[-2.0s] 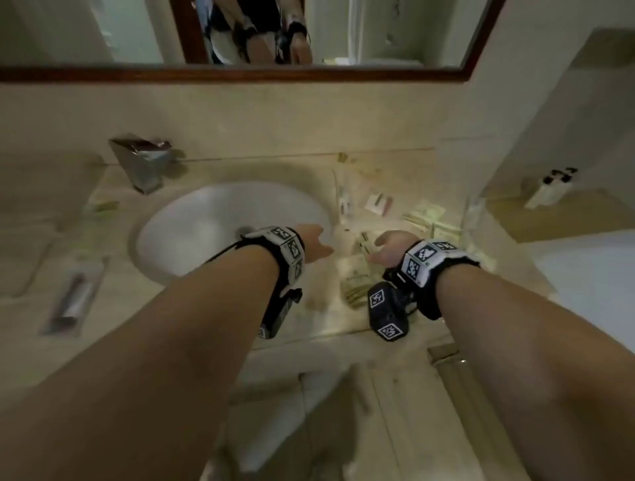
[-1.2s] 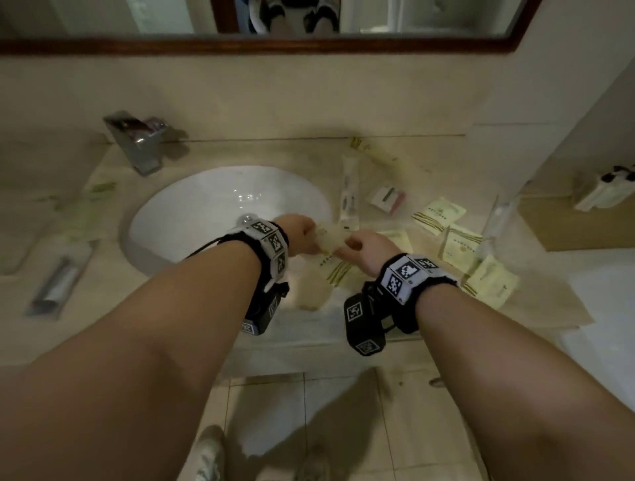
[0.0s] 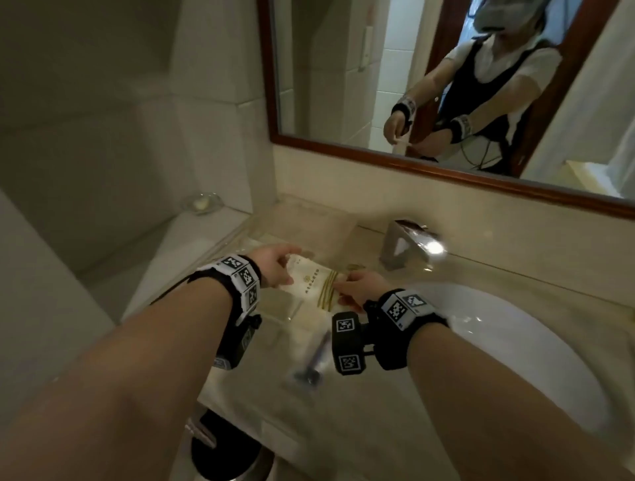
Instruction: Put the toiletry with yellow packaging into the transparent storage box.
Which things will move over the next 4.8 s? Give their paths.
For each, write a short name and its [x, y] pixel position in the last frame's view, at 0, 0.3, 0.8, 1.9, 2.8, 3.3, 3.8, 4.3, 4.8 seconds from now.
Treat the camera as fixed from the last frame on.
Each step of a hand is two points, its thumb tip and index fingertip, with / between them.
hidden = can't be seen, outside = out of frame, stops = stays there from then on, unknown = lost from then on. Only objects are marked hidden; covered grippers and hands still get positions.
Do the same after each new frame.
yellow striped toiletry packet: [313, 283] [261, 264] [246, 259] hidden hidden hidden hidden hidden [264, 267]
yellow striped toiletry packet: outside outside outside outside outside outside outside outside [464, 314]
left hand: [289, 282]/[299, 251] [243, 271]/[253, 250] [244, 270]/[244, 264] [280, 254]/[279, 239] [612, 386]/[590, 350] outside outside [568, 381]/[563, 377] [411, 288]/[411, 290]
right hand: [334, 283]/[340, 291] [281, 276]/[283, 277] [262, 273]/[264, 266] [300, 253]/[309, 252] outside outside outside [626, 409]/[617, 400] [450, 314]/[450, 316]

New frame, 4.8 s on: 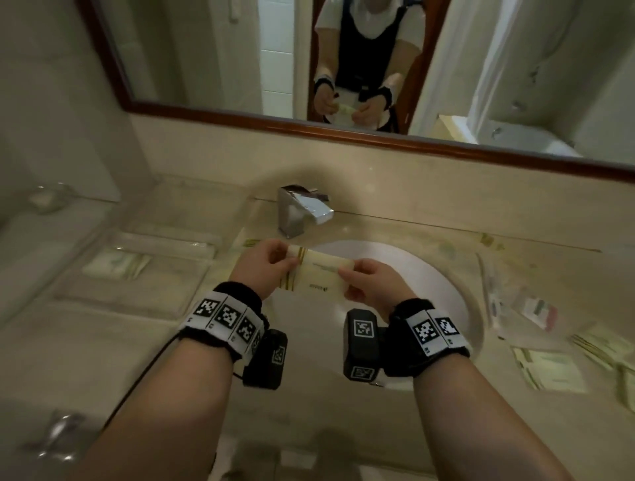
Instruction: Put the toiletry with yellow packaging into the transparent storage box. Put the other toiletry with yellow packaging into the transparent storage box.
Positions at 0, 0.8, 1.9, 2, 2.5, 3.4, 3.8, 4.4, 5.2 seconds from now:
yellow striped toiletry packet: [316, 272] [143, 259] [130, 267] [130, 267] [138, 272] [138, 272] [136, 272] hidden hidden
left hand: [295, 254]/[295, 255] [111, 267]/[119, 246] [116, 272]/[121, 258] [117, 271]/[124, 258] [114, 271]/[133, 246] [117, 275]/[128, 251] [111, 278]/[124, 250] [169, 245]/[170, 217] [418, 294]/[410, 272]
right hand: [335, 270]/[336, 272] [160, 260]/[157, 258] [139, 264]/[139, 265] [139, 264]/[137, 267] [139, 266]/[142, 268] [137, 266]/[137, 274] [137, 263]/[138, 270] [188, 245]/[194, 244] [475, 302]/[479, 303]

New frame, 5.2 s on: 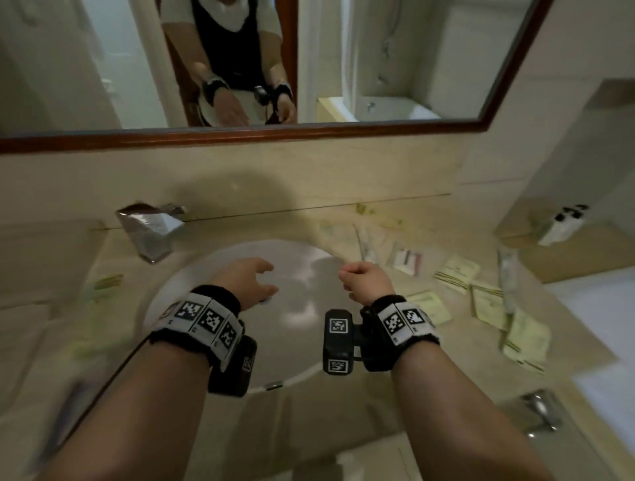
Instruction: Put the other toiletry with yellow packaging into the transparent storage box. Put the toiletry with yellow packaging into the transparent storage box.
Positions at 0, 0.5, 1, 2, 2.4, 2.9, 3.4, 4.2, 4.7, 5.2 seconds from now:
yellow striped toiletry packet: [428, 307] [415, 306] [388, 276] [116, 299] outside outside outside outside outside outside
left hand: [278, 284]/[271, 264] [339, 306]/[330, 289] [349, 301]/[332, 263] [132, 323]/[106, 268] outside outside outside outside outside [138, 328]/[149, 286]
right hand: [337, 273]/[337, 274] [419, 313]/[438, 287] [398, 270]/[391, 267] [139, 293]/[135, 291] outside outside outside outside outside/[21, 325] [168, 294]/[175, 288]

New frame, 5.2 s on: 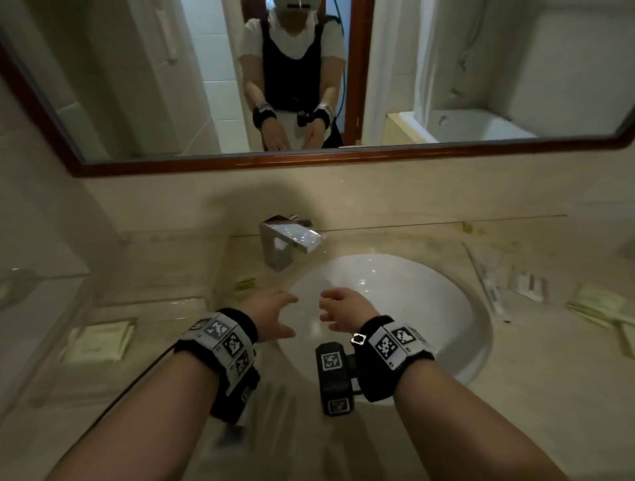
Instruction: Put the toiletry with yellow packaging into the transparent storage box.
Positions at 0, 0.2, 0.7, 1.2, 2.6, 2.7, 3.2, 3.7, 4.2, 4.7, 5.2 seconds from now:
yellow striped toiletry packet: hidden outside outside outside [323, 313] [297, 316] [159, 337] [164, 334] [171, 337] [165, 342] hidden
left hand: [296, 329]/[297, 292] [352, 321]/[349, 286] [490, 325]/[478, 294] [580, 357]/[566, 328] [305, 300]/[297, 281] [285, 310]/[276, 271] [147, 355]/[170, 294] [148, 344]/[167, 309] [160, 360]/[176, 320] [185, 343]/[192, 304] [275, 313]/[275, 281]
right hand: [319, 301]/[317, 295] [374, 293]/[370, 287] [532, 312]/[528, 311] outside [331, 309]/[332, 310] [306, 310]/[307, 311] [167, 320]/[169, 323] [196, 316]/[198, 316] [192, 319]/[193, 322] [216, 314]/[214, 317] [289, 299]/[285, 301]

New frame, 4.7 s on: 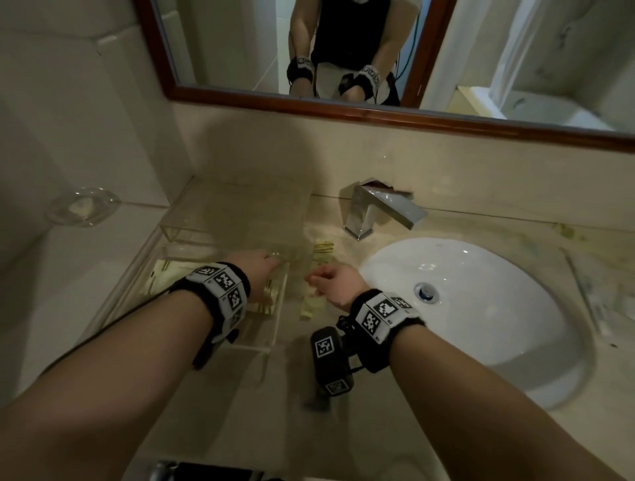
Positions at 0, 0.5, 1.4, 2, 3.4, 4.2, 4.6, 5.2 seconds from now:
yellow striped toiletry packet: [264, 296] hidden hidden hidden [361, 324] hidden hidden hidden
yellow striped toiletry packet: outside outside outside outside [591, 305] [264, 292] [257, 292] [250, 289]
left hand: [273, 298]/[278, 259] [378, 288]/[375, 254] outside outside [547, 328]/[523, 290] [242, 300]/[251, 257] [235, 297]/[253, 265] [244, 297]/[250, 255]
right hand: [309, 276]/[302, 278] [392, 276]/[382, 277] outside outside [582, 309]/[589, 313] [300, 282]/[296, 275] [265, 293]/[268, 273] [270, 292]/[267, 278]

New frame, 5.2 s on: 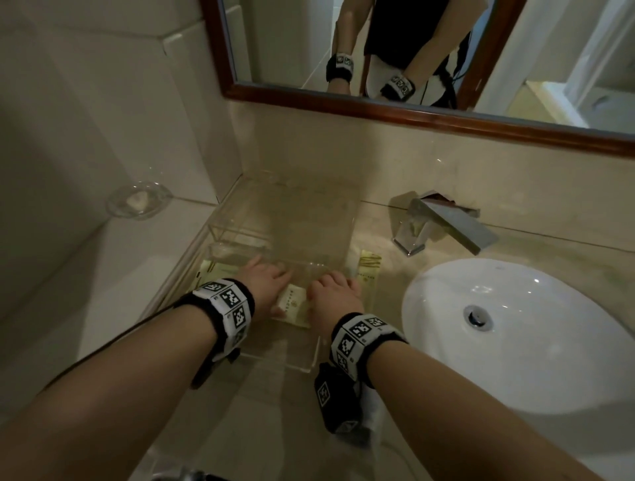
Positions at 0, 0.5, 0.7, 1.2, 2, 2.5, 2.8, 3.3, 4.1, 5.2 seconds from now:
yellow striped toiletry packet: outside outside outside outside outside outside outside outside outside [540, 298]
left hand: [285, 309]/[293, 264] [284, 302]/[294, 277] [279, 320]/[293, 276] [280, 315]/[293, 274] [373, 309]/[378, 259] [573, 358]/[571, 311] outside outside outside [530, 288]/[526, 235]
right hand: [313, 306]/[309, 290] [298, 314]/[305, 293] [298, 319]/[305, 294] [296, 318]/[307, 288] [396, 287]/[401, 271] [594, 329]/[585, 319] outside outside outside [578, 299]/[573, 282]

